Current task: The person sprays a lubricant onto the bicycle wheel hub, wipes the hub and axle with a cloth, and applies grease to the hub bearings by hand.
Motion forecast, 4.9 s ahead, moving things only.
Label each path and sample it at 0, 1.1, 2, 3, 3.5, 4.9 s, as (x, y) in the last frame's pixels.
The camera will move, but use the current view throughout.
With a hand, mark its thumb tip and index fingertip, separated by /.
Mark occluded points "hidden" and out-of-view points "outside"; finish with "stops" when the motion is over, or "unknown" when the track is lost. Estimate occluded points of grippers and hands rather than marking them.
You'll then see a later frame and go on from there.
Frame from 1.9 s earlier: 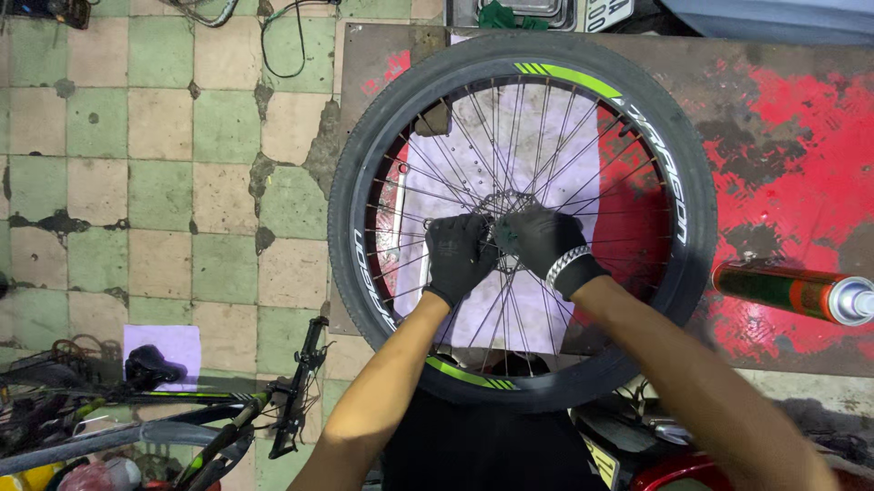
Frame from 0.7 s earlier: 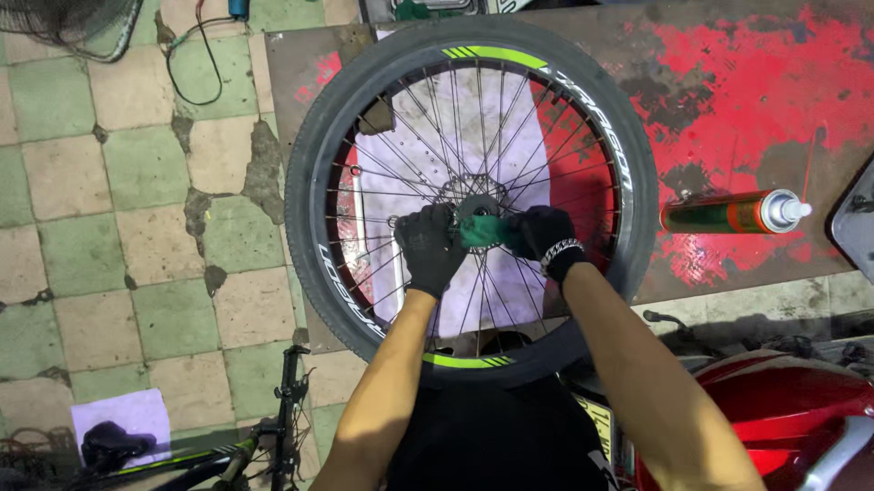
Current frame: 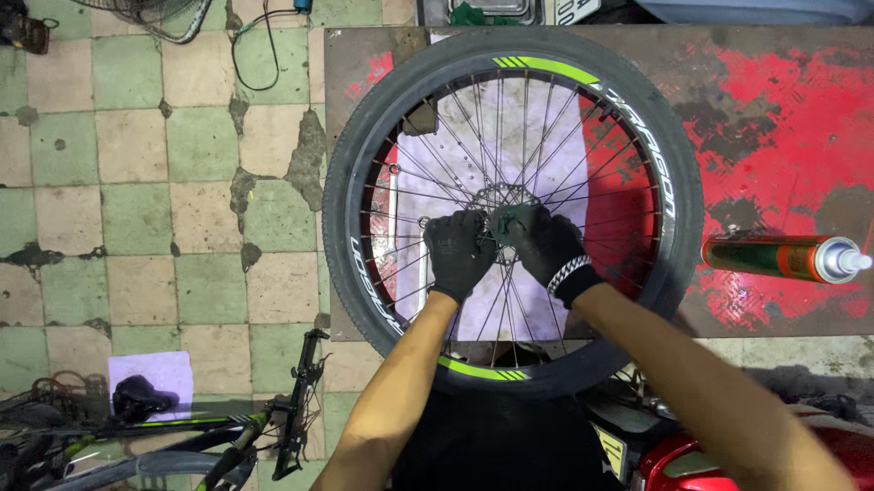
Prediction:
small green cloth: (508, 224) (512, 226) (518, 233) (508, 247) (507, 247) (715, 171)
left hand: (491, 240)/(481, 218) (488, 241)/(482, 227) (491, 239)/(482, 224) (493, 238)/(483, 222) (491, 239)/(482, 226) (436, 284)/(422, 265)
right hand: (520, 240)/(515, 225) (515, 255)/(513, 234) (532, 234)/(542, 227) (502, 235)/(505, 228) (524, 233)/(544, 229) (516, 271)/(540, 236)

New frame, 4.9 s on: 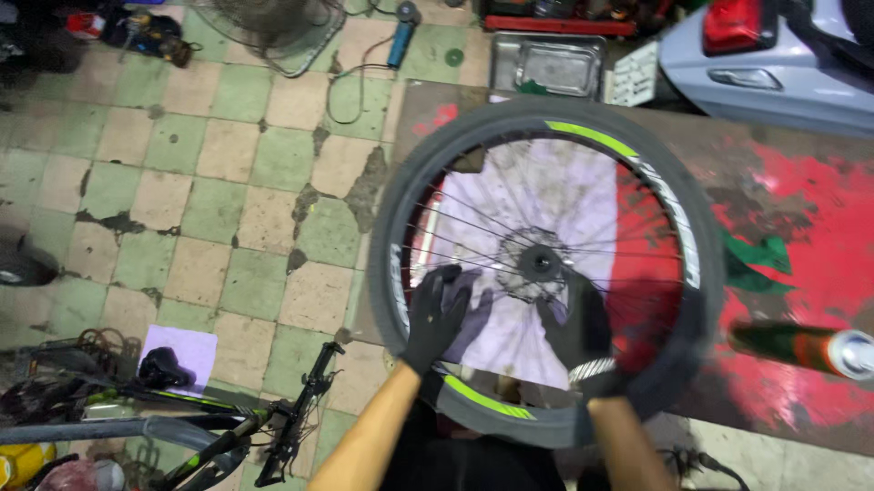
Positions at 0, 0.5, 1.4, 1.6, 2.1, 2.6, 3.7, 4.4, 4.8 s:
clear jar of yellow grease: hidden hidden hidden hidden hidden hidden (307, 179) (452, 383) (474, 390)
left hand: (464, 291)/(456, 271) (230, 329)/(241, 319) (290, 27)/(300, 31) (384, 2)/(389, 12) outside outside (261, 157)/(333, 155) (393, 375)/(450, 368) (433, 427)/(486, 375)
right hand: (539, 300)/(567, 272) (282, 322)/(302, 313) (324, 20)/(338, 14) outside (460, 6)/(471, 11) (460, 22)/(469, 21) (305, 173)/(346, 211) (437, 354)/(498, 397) (452, 384)/(513, 397)

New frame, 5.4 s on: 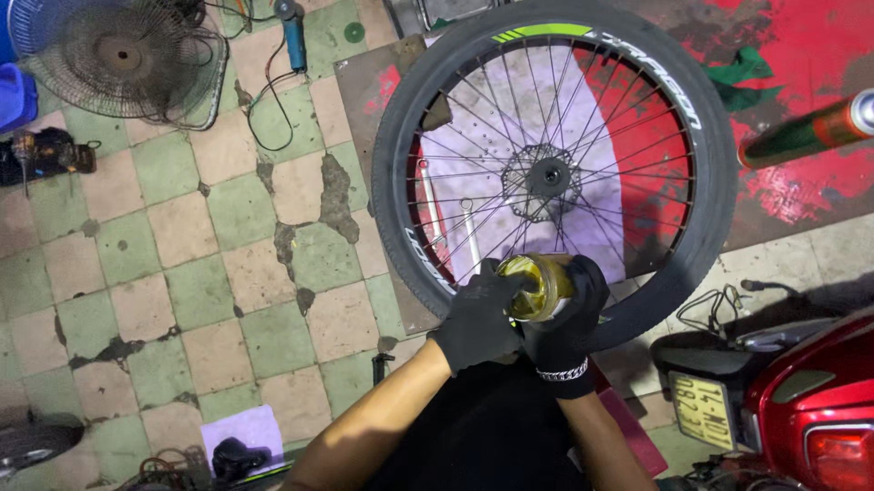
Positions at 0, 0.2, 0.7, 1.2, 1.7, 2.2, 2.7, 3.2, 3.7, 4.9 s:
clear jar of yellow grease: (537, 288) (584, 264) (636, 235) (613, 232) (629, 223) (628, 231) (627, 230) (625, 226) (619, 227) (643, 200)
left hand: (521, 332)/(531, 281) (569, 325)/(576, 265) (614, 287)/(612, 251) (589, 291)/(601, 248) (564, 257)/(577, 234) (557, 224)/(556, 169) (552, 220)/(551, 172) (546, 196)/(540, 174) (553, 201)/(549, 173) (567, 227)/(522, 208)
right hand: (521, 287)/(571, 267) (552, 277)/(620, 240) (609, 260)/(673, 201) (593, 258)/(645, 198) (604, 251)/(659, 197) (606, 257)/(654, 209) (605, 259)/(655, 209) (601, 256)/(653, 204) (597, 256)/(641, 207) (634, 235)/(635, 183)

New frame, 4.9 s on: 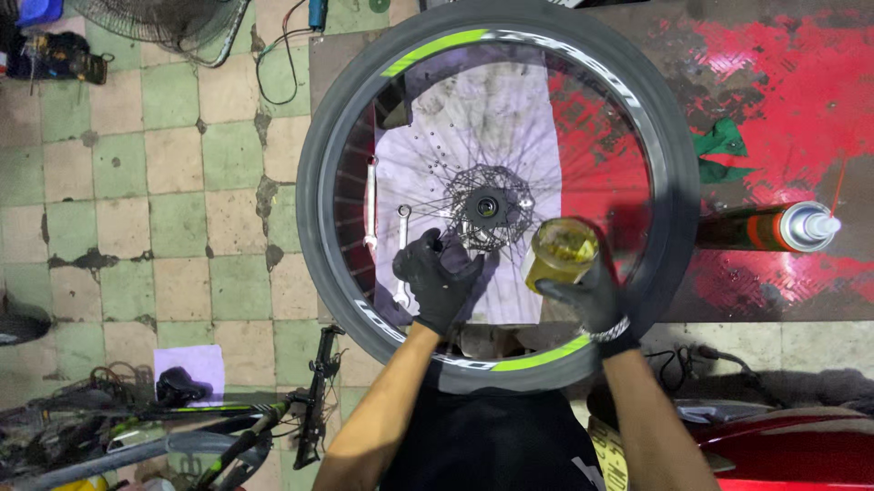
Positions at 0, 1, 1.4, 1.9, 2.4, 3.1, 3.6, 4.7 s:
bicycle wheel with black tire and green decals: (492, 203) (476, 215) stops
clear jar of yellow grease: (561, 255) (545, 199) (516, 260) (511, 268) (504, 272) (532, 285) (524, 287) (516, 284)
left hand: (482, 263)/(438, 233) (479, 281)/(462, 280) (469, 300)/(455, 266) (495, 339)/(495, 278) (482, 343)/(505, 302) (447, 259)/(463, 214) (451, 262)/(470, 218) (464, 307)/(490, 267)
right hand: (542, 288)/(560, 236) (545, 236)/(537, 176) (511, 290)/(527, 221) (498, 297)/(526, 227) (499, 297)/(512, 233) (518, 317)/(552, 257) (510, 315)/(541, 256) (507, 313)/(530, 250)

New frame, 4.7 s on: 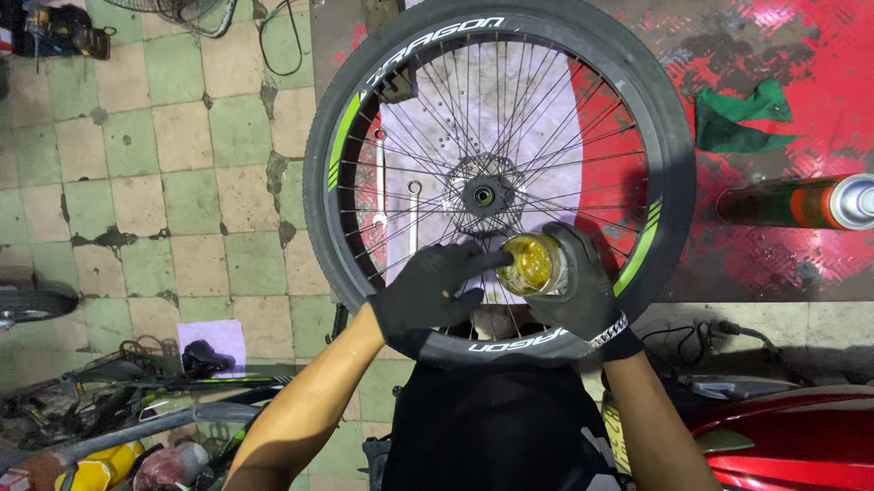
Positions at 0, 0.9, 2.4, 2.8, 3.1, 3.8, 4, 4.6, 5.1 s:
clear jar of yellow grease: (534, 266) (502, 271) (532, 263) (535, 263) (535, 264) (534, 265) (533, 267) (528, 283) (541, 261)
left hand: (479, 291)/(507, 249) (486, 305)/(498, 264) (446, 223)/(480, 190) (444, 218)/(479, 198) (425, 228)/(462, 213) (466, 214)/(483, 191) (466, 216)/(481, 193) (433, 205)/(441, 168) (437, 196)/(430, 155)
right hand: (525, 295)/(550, 230) (493, 303)/(510, 236) (518, 297)/(555, 236) (520, 297)/(557, 236) (521, 296)/(559, 237) (519, 301)/(556, 240) (519, 300)/(556, 240) (525, 324)/(529, 265) (532, 288)/(539, 252)

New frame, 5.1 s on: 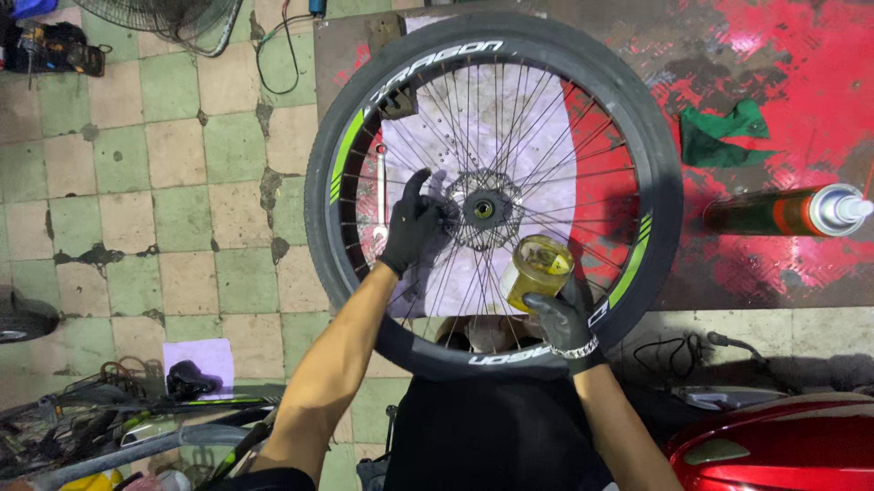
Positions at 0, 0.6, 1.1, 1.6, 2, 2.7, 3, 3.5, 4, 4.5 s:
clear jar of yellow grease: (538, 271) (576, 196) (567, 155) (546, 162) (556, 213) (543, 224) (543, 224) (546, 225) (540, 224) (528, 251)
left hand: (435, 210)/(429, 171) (452, 251)/(431, 204) (457, 267)/(441, 240) (452, 257)/(448, 239) (451, 234)/(454, 205) (452, 227)/(465, 200) (470, 201)/(493, 191) (461, 215)/(460, 202) (454, 239)/(468, 204) (462, 267)/(475, 230)
right hand: (530, 298)/(535, 263) (574, 227)/(576, 183) (574, 182)/(562, 149) (547, 188)/(542, 143) (545, 244)/(562, 190) (541, 253)/(548, 213) (539, 255)/(550, 210) (538, 254)/(547, 210) (531, 257)/(544, 204) (510, 281)/(550, 213)

